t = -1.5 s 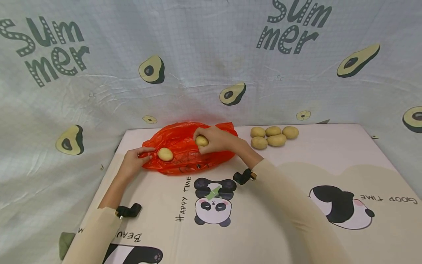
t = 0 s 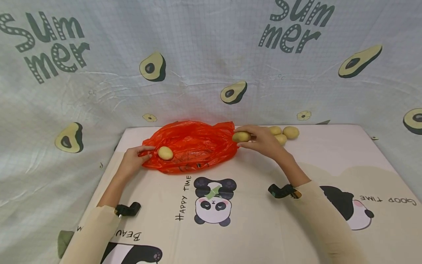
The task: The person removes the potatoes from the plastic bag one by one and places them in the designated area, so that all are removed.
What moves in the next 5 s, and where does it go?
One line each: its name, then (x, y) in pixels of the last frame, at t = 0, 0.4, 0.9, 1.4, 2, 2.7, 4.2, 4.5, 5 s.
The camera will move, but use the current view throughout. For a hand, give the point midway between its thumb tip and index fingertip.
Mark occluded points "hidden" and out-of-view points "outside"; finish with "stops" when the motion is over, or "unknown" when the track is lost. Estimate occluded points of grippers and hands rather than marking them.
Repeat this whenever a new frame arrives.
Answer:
yellow potato: (241, 137) (244, 140) (249, 140) (255, 141) (262, 139) (275, 135) (290, 134) (293, 134) (296, 134)
right hand: (234, 139) (237, 142) (242, 143) (247, 143) (254, 141) (267, 138) (283, 135) (286, 135) (288, 135)

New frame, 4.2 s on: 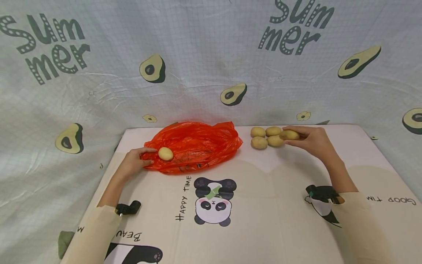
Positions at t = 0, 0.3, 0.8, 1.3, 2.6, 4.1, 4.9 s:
yellow potato: (289, 136) (293, 135) (295, 135) (296, 141) stops
right hand: (282, 136) (285, 136) (288, 136) (291, 139) (292, 145) (291, 144) (288, 140)

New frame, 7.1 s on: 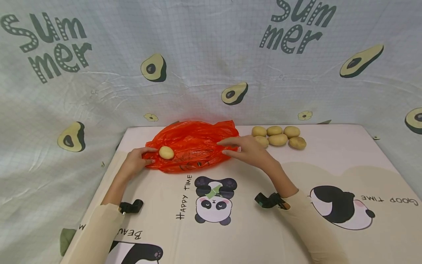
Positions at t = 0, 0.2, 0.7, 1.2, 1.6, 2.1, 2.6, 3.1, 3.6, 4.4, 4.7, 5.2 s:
yellow potato: (167, 153) (167, 153) (167, 153) (167, 153) (167, 153) (168, 153) (169, 153) (175, 152) (190, 142) (211, 144) (217, 145) (231, 149)
right hand: (218, 149) (212, 150) (198, 149) (181, 150) (169, 152) (165, 150) (164, 153) (167, 154) (184, 146) (204, 148) (209, 150) (223, 153)

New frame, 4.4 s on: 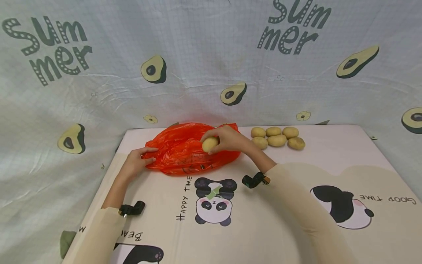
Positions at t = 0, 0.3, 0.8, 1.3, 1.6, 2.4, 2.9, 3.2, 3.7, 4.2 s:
yellow potato: (210, 144) (216, 146) (230, 150) (245, 151) (248, 151) (252, 152) (253, 153) (253, 154) (257, 153) (262, 155)
right hand: (203, 149) (208, 150) (222, 153) (237, 153) (241, 154) (245, 156) (246, 156) (246, 157) (249, 156) (254, 157)

